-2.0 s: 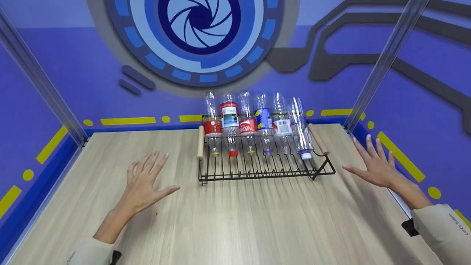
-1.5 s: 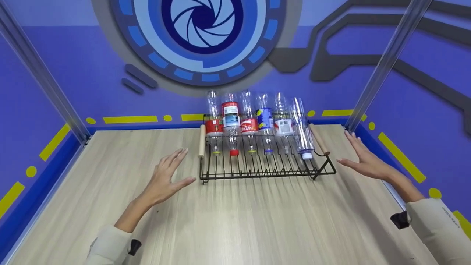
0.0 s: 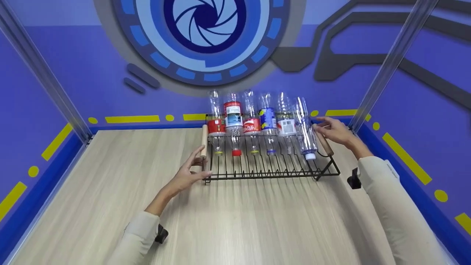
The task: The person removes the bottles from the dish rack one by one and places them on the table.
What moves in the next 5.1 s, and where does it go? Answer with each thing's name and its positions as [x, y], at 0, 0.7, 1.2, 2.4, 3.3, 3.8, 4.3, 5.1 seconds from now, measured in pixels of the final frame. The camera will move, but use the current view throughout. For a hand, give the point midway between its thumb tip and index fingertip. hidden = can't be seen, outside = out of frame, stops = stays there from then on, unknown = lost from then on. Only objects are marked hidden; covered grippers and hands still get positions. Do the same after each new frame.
clear bottle with white cap: [305, 128] [305, 128] [305, 128] [304, 120] [300, 111] [293, 121] [284, 134] [276, 163]
left hand: [210, 161] [211, 155] [211, 155] [211, 155] [211, 155] [211, 155] [210, 154] [211, 148]
right hand: [316, 126] [308, 131] [308, 131] [308, 122] [304, 112] [297, 122] [290, 135] [282, 164]

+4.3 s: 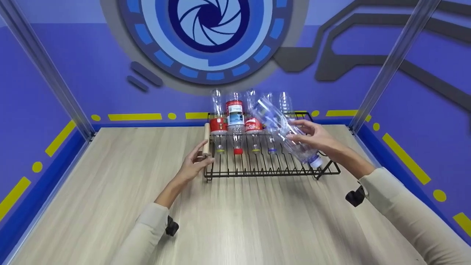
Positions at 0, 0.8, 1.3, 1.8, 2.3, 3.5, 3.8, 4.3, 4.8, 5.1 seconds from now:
clear bottle with white cap: [286, 132] [278, 160] [262, 182] [259, 184] [257, 185] [207, 147] [193, 130] [174, 128] [188, 133] [191, 130]
left hand: [212, 152] [214, 146] [240, 178] [244, 184] [240, 184] [190, 157] [183, 151] [182, 148] [193, 151] [196, 148]
right hand: [291, 133] [283, 162] [268, 181] [265, 184] [263, 187] [325, 147] [331, 146] [327, 149] stops

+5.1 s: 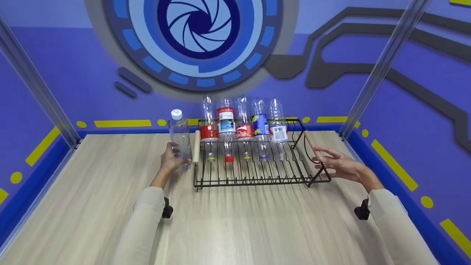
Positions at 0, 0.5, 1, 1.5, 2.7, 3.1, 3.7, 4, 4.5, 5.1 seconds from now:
left hand: [186, 156] [189, 157] [181, 156] [199, 167] [201, 171] stops
right hand: [318, 156] [317, 157] [318, 156] [318, 156] [297, 132] [285, 133] [282, 142] [282, 142] [283, 143] [288, 143]

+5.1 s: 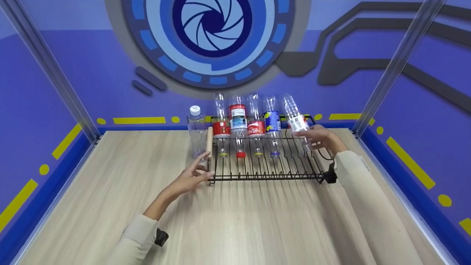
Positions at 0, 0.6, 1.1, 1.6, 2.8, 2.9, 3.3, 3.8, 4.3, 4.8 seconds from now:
uncapped bottle with white label: [298, 124] [302, 122] [299, 122] [292, 125] [264, 163] [262, 167] [257, 177] [254, 175] [255, 175] [246, 168]
left hand: [214, 165] [213, 165] [214, 165] [214, 165] [209, 158] [214, 155] [239, 179] [240, 183] [241, 182] [234, 175]
right hand: [300, 139] [305, 135] [307, 135] [305, 138] [286, 168] [285, 171] [278, 178] [274, 177] [274, 177] [285, 163]

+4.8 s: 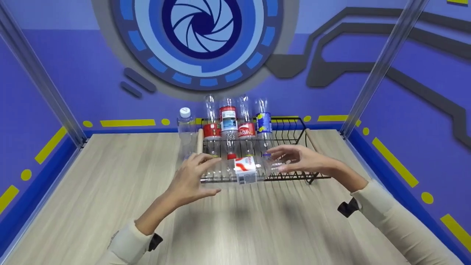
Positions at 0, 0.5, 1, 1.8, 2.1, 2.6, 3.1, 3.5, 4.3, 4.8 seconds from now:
uncapped bottle with white label: [237, 170] [210, 155] [187, 141] [158, 130] [154, 128] [158, 130] [166, 137] stops
left hand: [225, 177] [197, 166] [178, 156] [163, 150] [164, 145] [168, 147] [172, 152] [173, 152] [167, 159] [196, 166]
right hand: [275, 164] [299, 153] [315, 149] [321, 152] stops

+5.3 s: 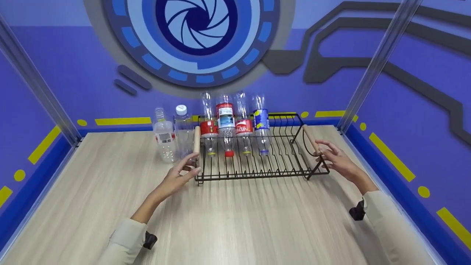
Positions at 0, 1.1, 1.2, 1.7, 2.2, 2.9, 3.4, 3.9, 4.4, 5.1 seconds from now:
Pepsi bottle with blue and yellow label: [261, 124] [261, 124] [261, 124] [261, 124] [261, 124] [261, 124] [264, 119] [273, 112] [260, 125] [246, 153]
right hand: [319, 148] [309, 127] [303, 124] [281, 128] [268, 135] [267, 134] [270, 130] [278, 125] [273, 138] [267, 158]

